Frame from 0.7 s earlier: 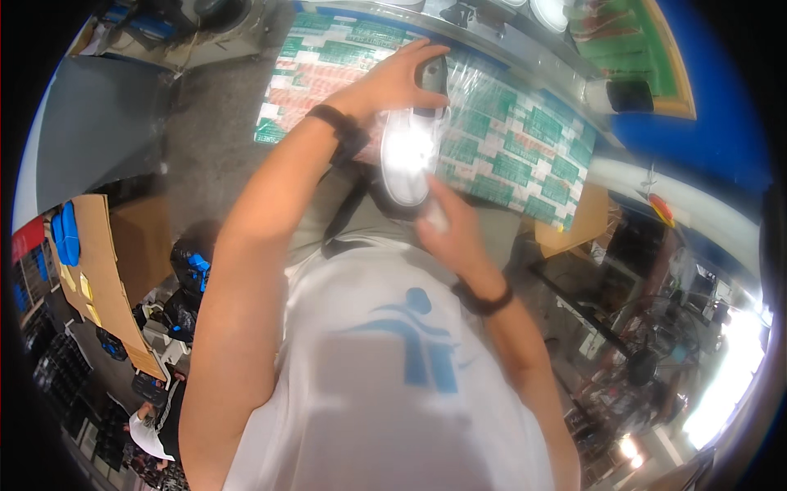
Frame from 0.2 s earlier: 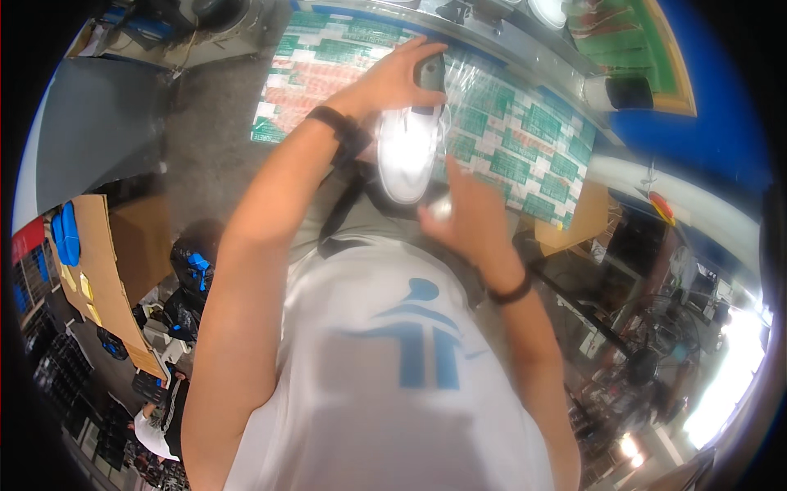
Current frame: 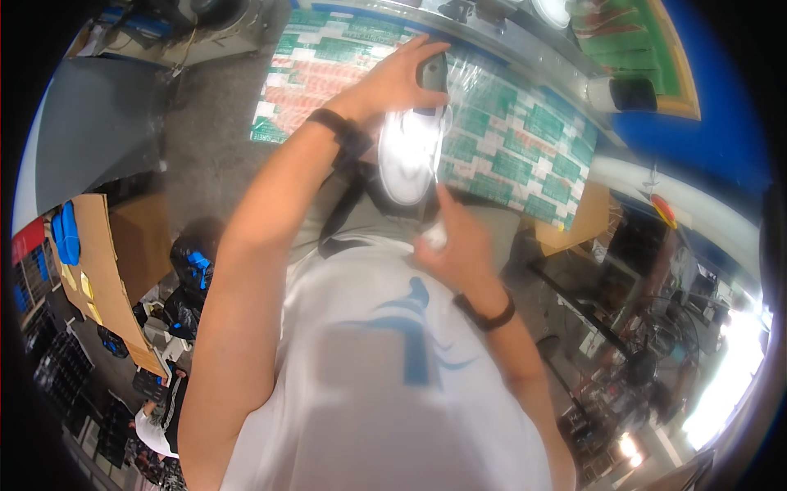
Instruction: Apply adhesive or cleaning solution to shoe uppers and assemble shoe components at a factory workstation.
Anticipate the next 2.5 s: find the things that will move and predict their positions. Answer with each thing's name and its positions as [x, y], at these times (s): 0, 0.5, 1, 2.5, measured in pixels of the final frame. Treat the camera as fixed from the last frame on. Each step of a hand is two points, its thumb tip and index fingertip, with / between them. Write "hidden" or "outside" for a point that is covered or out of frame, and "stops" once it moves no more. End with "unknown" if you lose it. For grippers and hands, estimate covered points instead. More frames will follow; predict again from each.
white sneaker on a green last: [412, 137] [409, 128] [408, 138] [356, 109]
small white wad: [434, 236] [402, 175] [421, 207] [473, 132]
left hand: [440, 99]/[444, 46] [438, 95]/[444, 42] [434, 101]/[442, 47] [346, 98]/[341, 93]
right hand: [413, 238]/[442, 181] [380, 187]/[406, 138] [403, 209]/[430, 154] [464, 128]/[480, 115]

